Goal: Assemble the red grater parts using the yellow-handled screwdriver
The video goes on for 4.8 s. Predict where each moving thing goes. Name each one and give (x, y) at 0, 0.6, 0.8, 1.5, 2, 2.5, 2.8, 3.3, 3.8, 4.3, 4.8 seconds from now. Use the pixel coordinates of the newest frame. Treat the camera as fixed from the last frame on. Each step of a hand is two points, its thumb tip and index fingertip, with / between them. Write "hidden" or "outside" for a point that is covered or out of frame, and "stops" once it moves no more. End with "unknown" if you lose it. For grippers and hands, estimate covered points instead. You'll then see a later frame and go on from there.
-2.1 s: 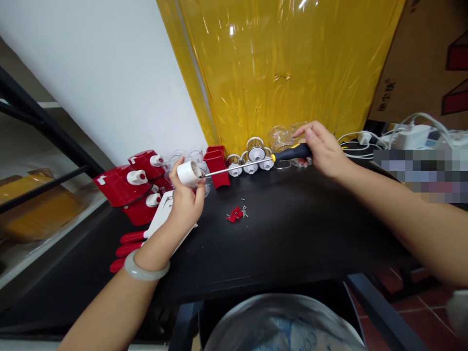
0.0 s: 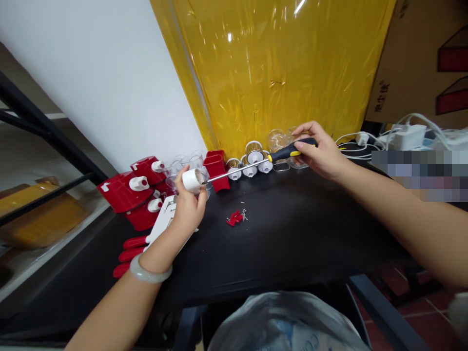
yellow and black screwdriver: (266, 159) (266, 159) (267, 161) (266, 162) (268, 162) (269, 164) (270, 161) (271, 159) (272, 160) (278, 165) (279, 169)
white crank arm with round socket: (194, 180) (195, 181) (194, 180) (196, 181) (197, 180) (199, 181) (201, 182) (204, 183) (205, 183) (208, 184) (213, 186)
small silver screw: hidden hidden hidden hidden hidden hidden hidden hidden hidden (228, 200) (259, 229)
left hand: (206, 187)/(188, 167) (206, 187)/(190, 168) (206, 187)/(190, 167) (208, 188)/(188, 165) (209, 187)/(188, 165) (210, 188)/(192, 166) (212, 190)/(195, 167) (213, 192)/(199, 167) (213, 192)/(200, 168) (215, 194)/(203, 168) (214, 196)/(210, 172)
right hand: (292, 145)/(296, 136) (291, 150)/(297, 137) (300, 134)/(295, 144) (293, 144)/(298, 139) (293, 145)/(296, 139) (291, 142)/(296, 144) (293, 140)/(298, 134) (292, 143)/(299, 137) (295, 135)/(298, 141) (297, 132)/(304, 137) (293, 142)/(299, 144)

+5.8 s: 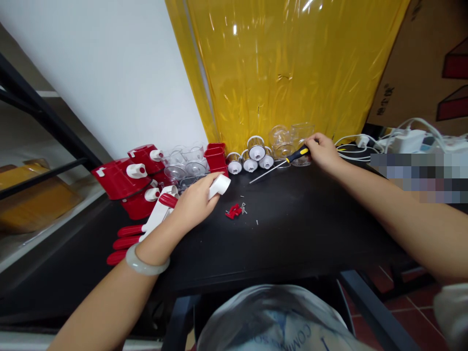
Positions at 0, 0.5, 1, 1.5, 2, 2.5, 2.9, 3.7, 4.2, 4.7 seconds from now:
yellow and black screwdriver: (284, 162) (282, 162) (276, 171) (281, 177) (281, 173) stops
white crank arm with round socket: (219, 186) (219, 187) (218, 184) (215, 182) (208, 178) (202, 173) (198, 171) (198, 173) (179, 168) (186, 171)
left hand: (217, 193)/(222, 176) (222, 194)/(223, 178) (229, 193)/(221, 176) (225, 189)/(216, 173) (216, 180)/(211, 172) (201, 167)/(207, 179) (201, 177)/(195, 162) (203, 186)/(193, 163) (183, 164)/(180, 157) (211, 179)/(191, 163)
right hand: (304, 142)/(306, 144) (303, 145)/(303, 147) (292, 165)/(295, 161) (296, 178)/(294, 170) (248, 223)/(249, 208) (210, 175)/(221, 174) (197, 171)/(206, 180) (200, 173)/(211, 182) (224, 147)/(229, 155) (223, 147)/(227, 156)

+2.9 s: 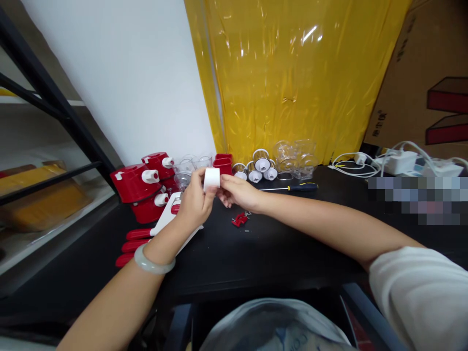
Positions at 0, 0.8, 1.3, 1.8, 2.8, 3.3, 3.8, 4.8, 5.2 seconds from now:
white crank arm with round socket: (211, 179) (213, 181) (195, 175) (200, 179) (203, 179) (209, 182) (213, 183) (215, 186) (216, 186)
flat white crank cover strip: hidden hidden (227, 172) (226, 170) (226, 182) (235, 194) (235, 191) (234, 197) (234, 197)
left hand: (215, 185)/(209, 171) (218, 193)/(209, 172) (200, 173)/(195, 165) (221, 187)/(205, 172) (213, 185)/(203, 170) (209, 187)/(213, 177) (215, 190)/(213, 179) (214, 195)/(215, 180) (212, 195)/(217, 176)
right hand: (211, 179)/(218, 188) (216, 181)/(223, 190) (236, 159)/(241, 166) (236, 158)/(240, 166) (241, 181)/(236, 180) (250, 188)/(246, 192) (246, 192)/(244, 185) (246, 200)/(244, 196) (248, 192)/(245, 194)

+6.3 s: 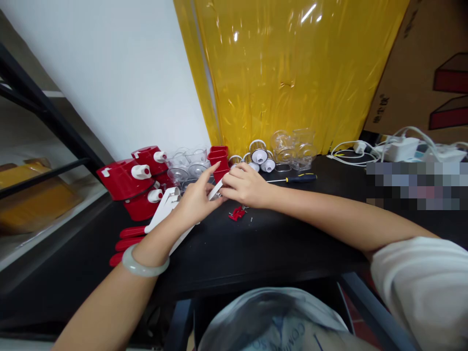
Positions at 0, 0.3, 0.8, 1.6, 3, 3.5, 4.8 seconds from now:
left hand: (224, 197)/(218, 165) (227, 198)/(223, 169) (228, 198)/(229, 180) (227, 199)/(231, 182) (225, 201)/(231, 187) (226, 202)/(229, 184) (222, 203)/(227, 185)
right hand: (222, 189)/(225, 190) (222, 190)/(227, 190) (228, 191)/(233, 188) (228, 192)/(233, 190) (229, 194)/(231, 193) (228, 198)/(231, 195) (248, 201)/(244, 205)

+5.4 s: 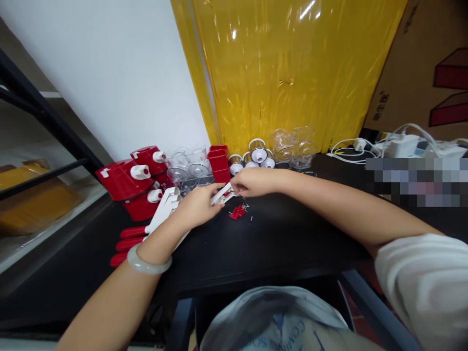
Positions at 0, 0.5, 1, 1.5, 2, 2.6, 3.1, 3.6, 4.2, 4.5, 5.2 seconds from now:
white crank arm with round socket: (223, 193) (228, 190) (230, 194) (231, 201) (230, 199) (233, 202) (234, 203) (218, 174) (221, 176) (231, 175) (239, 179)
left hand: (221, 203)/(228, 186) (230, 203)/(233, 183) (231, 209)/(235, 189) (232, 214)/(236, 196) (230, 214)/(230, 200) (232, 216)/(237, 202) (235, 218)/(236, 201) (216, 186)/(212, 173) (218, 187)/(214, 177) (228, 185)/(224, 178) (239, 185)/(237, 181)
right hand: (241, 193)/(240, 195) (237, 191)/(232, 184) (238, 198)/(233, 192) (236, 204)/(232, 198) (241, 202)/(233, 197) (242, 207)/(238, 201) (242, 212)/(240, 207) (237, 180)/(241, 181) (252, 184)/(247, 187) (251, 184)/(250, 185) (248, 184)/(247, 172)

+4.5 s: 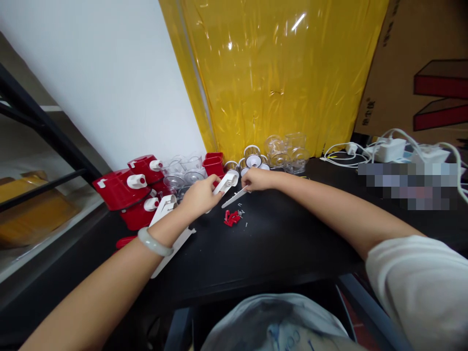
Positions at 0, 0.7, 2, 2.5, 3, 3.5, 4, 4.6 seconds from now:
white crank arm with round socket: (227, 182) (235, 185) (237, 191) (235, 191) (229, 190) stops
left hand: (223, 192)/(220, 185) (235, 191)/(234, 188) (232, 203)/(238, 195) (227, 201)/(231, 192) (215, 199)/(210, 187) (212, 200)/(203, 190) (222, 193)/(210, 193) (206, 188)/(200, 192)
right hand: (247, 190)/(246, 191) (244, 191)/(243, 178) (251, 196)/(241, 184) (247, 198)/(241, 185) (243, 197)/(237, 183) (240, 196)/(236, 183) (258, 135)/(259, 130) (301, 142)/(304, 142)

